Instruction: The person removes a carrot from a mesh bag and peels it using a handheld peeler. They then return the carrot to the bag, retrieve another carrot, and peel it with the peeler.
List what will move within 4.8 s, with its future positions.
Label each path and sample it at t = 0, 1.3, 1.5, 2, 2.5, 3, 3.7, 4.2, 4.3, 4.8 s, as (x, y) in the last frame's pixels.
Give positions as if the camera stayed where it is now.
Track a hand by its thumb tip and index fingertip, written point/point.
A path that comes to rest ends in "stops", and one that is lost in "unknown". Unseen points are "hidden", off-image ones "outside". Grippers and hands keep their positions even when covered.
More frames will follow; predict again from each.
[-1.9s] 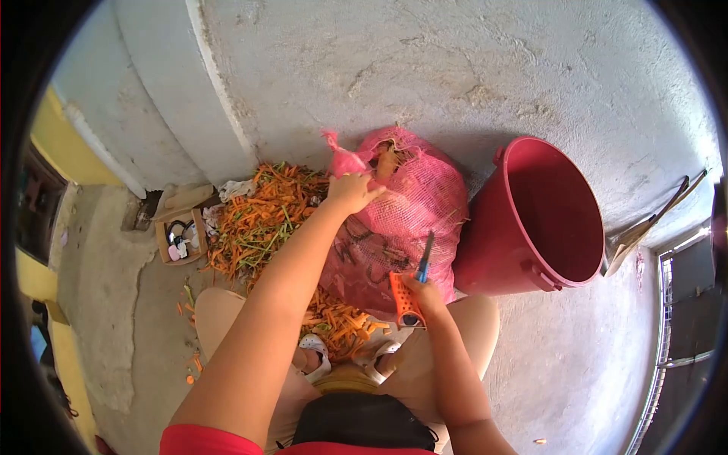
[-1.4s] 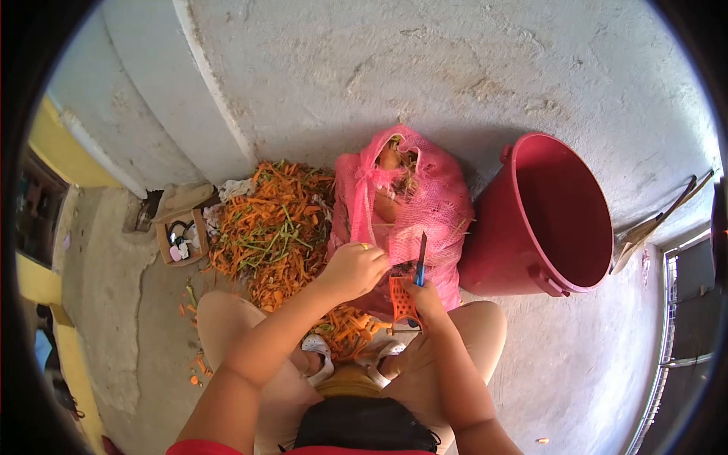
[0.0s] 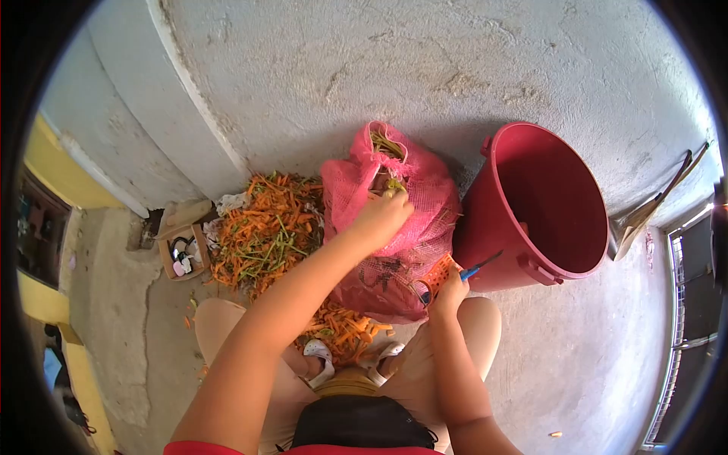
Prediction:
long tapered carrot: (388, 189) (346, 121) (344, 153) (384, 235) (401, 219) (399, 254) (353, 290) (325, 297) (317, 309) (296, 323)
orange peeler: (436, 276) (429, 272) (427, 272) (425, 273) (433, 267) (402, 271) (349, 329) (364, 329) (382, 327) (361, 334)
blue-handled knife: (475, 268) (467, 261) (462, 263) (459, 263) (473, 263) (438, 260) (374, 296) (380, 307) (390, 294) (364, 305)
left hand: (396, 224)/(401, 211) (329, 137)/(325, 115) (335, 173)/(332, 174) (363, 244)/(367, 226) (381, 209)/(394, 195) (387, 262)/(395, 238) (341, 295)/(347, 287) (317, 328)/(318, 303) (305, 337)/(299, 305) (285, 349)/(277, 330)
right hand: (453, 264)/(450, 269) (444, 259)/(443, 265) (443, 258)/(441, 262) (442, 258)/(438, 262) (452, 257)/(449, 258) (424, 252)/(416, 247) (349, 311)/(346, 304) (361, 318)/(360, 315) (374, 309)/(375, 310) (355, 315)/(363, 317)

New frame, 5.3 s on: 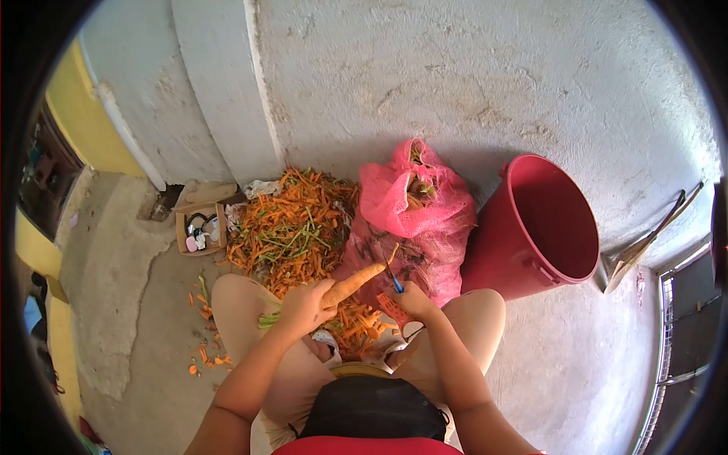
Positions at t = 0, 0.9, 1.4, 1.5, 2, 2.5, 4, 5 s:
long tapered carrot: (347, 287) (330, 257) (327, 246) (324, 242) (316, 244) (315, 246) (318, 259) (350, 294)
orange peeler: (394, 309) (390, 300) (383, 309) (384, 320) (365, 302) (362, 304) (385, 294) (349, 275)
blue-handled knife: (394, 279) (400, 274) (382, 289) (366, 303) (356, 288) (354, 288) (384, 262) (366, 247)
left hand: (335, 310)/(333, 286) (318, 249)/(337, 258) (330, 247)/(332, 250) (330, 246)/(329, 246) (330, 247)/(321, 240) (326, 246)/(324, 247) (306, 246)/(324, 253) (347, 261)/(365, 266)
right hand: (386, 292)/(395, 300) (390, 282)/(393, 290) (376, 295)/(382, 295) (374, 307)/(382, 302) (372, 301)/(376, 286) (364, 286)/(368, 287) (382, 273)/(392, 278) (357, 251)/(367, 255)

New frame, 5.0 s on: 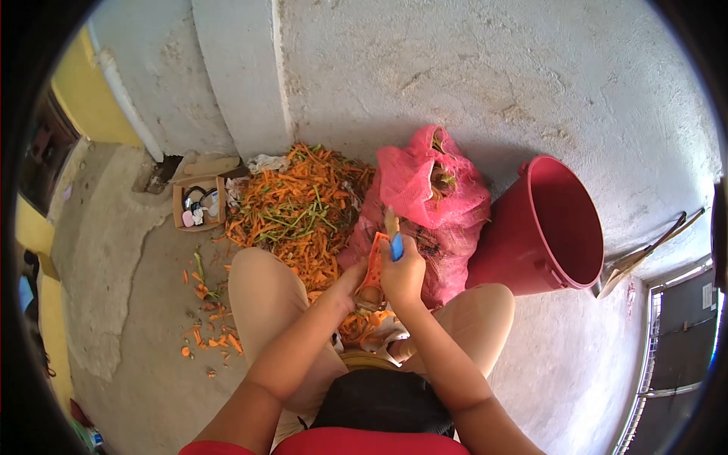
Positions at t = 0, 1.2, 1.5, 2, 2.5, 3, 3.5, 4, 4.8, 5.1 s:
long tapered carrot: (371, 287) (371, 287) (379, 288) (371, 288) (384, 283) (375, 289) (383, 283) (374, 286) (378, 272) (375, 285)
orange peeler: (374, 267) (375, 265) (453, 226) (376, 266) (470, 215) (382, 268) (460, 222) (380, 267) (406, 244) (380, 265)
blue-handled knife: (395, 239) (396, 240) (479, 203) (400, 248) (497, 198) (408, 250) (488, 208) (408, 251) (438, 233) (404, 244)
left hand: (370, 251)/(388, 258) (373, 252)/(388, 260) (378, 267)/(392, 284) (373, 254)/(388, 265) (384, 263)/(399, 284) (377, 257)/(392, 267) (382, 262)/(394, 287) (374, 256)/(390, 265) stops
right hand: (385, 242)/(395, 248) (390, 240)/(396, 244) (472, 207)/(476, 214) (390, 245)/(393, 248) (486, 200)/(488, 206) (393, 248)/(401, 247) (473, 207)/(473, 214) (395, 248)/(395, 248) (423, 226)/(420, 226) (392, 244)/(396, 245)

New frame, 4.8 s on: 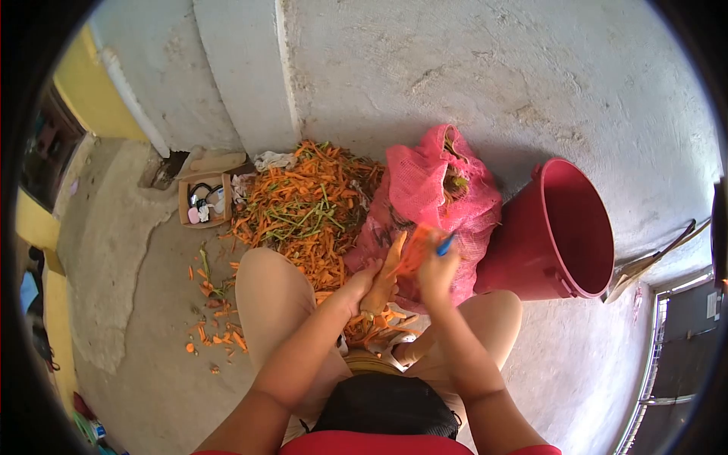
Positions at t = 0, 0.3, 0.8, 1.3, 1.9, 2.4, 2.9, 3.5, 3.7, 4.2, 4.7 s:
long tapered carrot: (384, 279) (381, 293) (385, 290) (381, 293) (384, 289) (383, 296) (384, 286) (384, 295) (384, 293) (385, 292) (380, 271)
orange peeler: (414, 253) (386, 274) (468, 229) (386, 277) (464, 231) (385, 274) (461, 233) (389, 277) (387, 279) (443, 219) (438, 259)
blue-handled knife: (447, 242) (412, 252) (497, 213) (415, 260) (495, 220) (410, 256) (497, 222) (418, 265) (412, 261) (468, 207) (465, 236)
left hand: (382, 262)/(396, 278) (382, 264)/(396, 272) (386, 273)/(401, 291) (380, 266)/(396, 273) (384, 272)/(397, 289) (386, 272)/(399, 282) (384, 269)/(397, 286) (382, 270)/(396, 279) (384, 269)/(396, 275) (387, 273)/(397, 291) (393, 286)/(386, 275)
right hand: (432, 234)/(428, 234) (399, 253)/(403, 253) (484, 212)/(485, 215) (401, 256)/(401, 259) (480, 216)/(480, 217) (404, 254)/(407, 254) (481, 216)/(478, 217) (405, 257)/(404, 255) (404, 257)/(405, 258) (458, 209)/(460, 214) (451, 233)/(451, 235)

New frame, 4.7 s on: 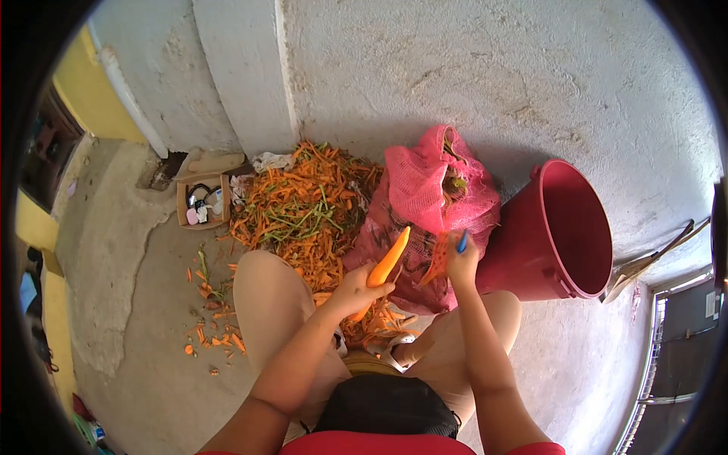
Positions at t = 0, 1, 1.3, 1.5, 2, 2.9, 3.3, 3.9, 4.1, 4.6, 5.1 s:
long tapered carrot: (380, 273) (367, 269) (369, 271) (389, 282) (397, 291) (364, 276) (365, 277) (370, 278) (376, 275) (375, 276) (379, 281)
orange peeler: (438, 260) (397, 310) (392, 305) (405, 298) (414, 285) (400, 311) (402, 310) (414, 292) (412, 300) (407, 306) (406, 307)
blue-handled knife: (464, 238) (401, 276) (416, 269) (438, 267) (445, 258) (386, 283) (387, 281) (417, 263) (412, 276) (404, 282) (407, 285)
left hand: (393, 287)/(386, 276) (382, 270)/(384, 264) (381, 268)/(386, 259) (381, 299)/(396, 268) (402, 311)/(394, 286) (356, 249)/(377, 266) (357, 252)/(378, 271) (375, 256)/(381, 270) (383, 285)/(378, 272) (382, 290)/(380, 271) (378, 293)/(380, 271)
right hand: (451, 235)/(451, 236) (390, 291)/(386, 294) (394, 279)/(383, 277) (415, 269)/(404, 262) (424, 263)/(420, 260) (399, 296)/(406, 288) (399, 294)/(410, 290) (419, 275)/(423, 274) (412, 284)/(418, 281) (408, 293)/(409, 287) (408, 295)/(407, 292)

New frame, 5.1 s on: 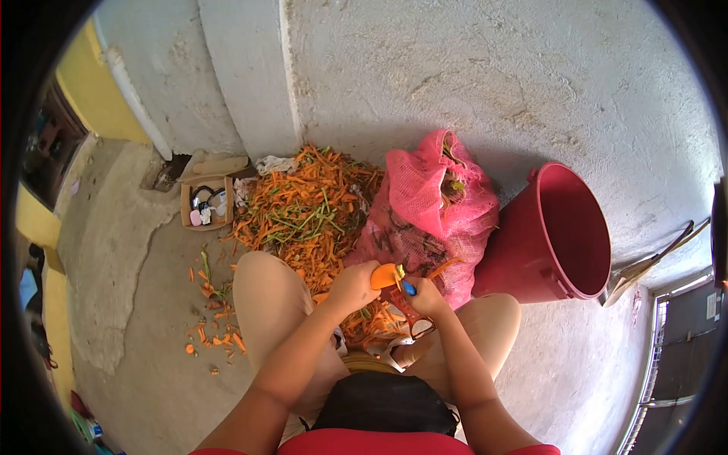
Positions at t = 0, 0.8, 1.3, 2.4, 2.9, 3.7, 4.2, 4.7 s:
long tapered carrot: (379, 279) (382, 283) (404, 304) (381, 306) (597, 236) hidden hidden hidden
thick carrot with stalks: hidden hidden hidden hidden hidden (443, 168) (445, 166) (430, 161)
orange peeler: (405, 306) (408, 311) (406, 325) (406, 302) (586, 260) (481, 256) (478, 254) (475, 251)
blue-handled knife: (406, 284) (405, 287) hidden (430, 265) (621, 257) (513, 240) (505, 235) (500, 233)
left hand: (378, 290)/(380, 270) (378, 296)/(381, 277) (400, 309)/(404, 293) (387, 262)/(400, 302) (386, 247)/(401, 262) (361, 211)/(363, 184) (440, 159)/(437, 155) (426, 162)/(419, 162)
right hand: (407, 294)/(407, 291) (402, 294)/(402, 293) (390, 303)/(390, 299) (412, 275)/(403, 276) (607, 244)/(607, 242) (495, 237)/(489, 239) (489, 234)/(484, 238) (485, 232)/(480, 234)

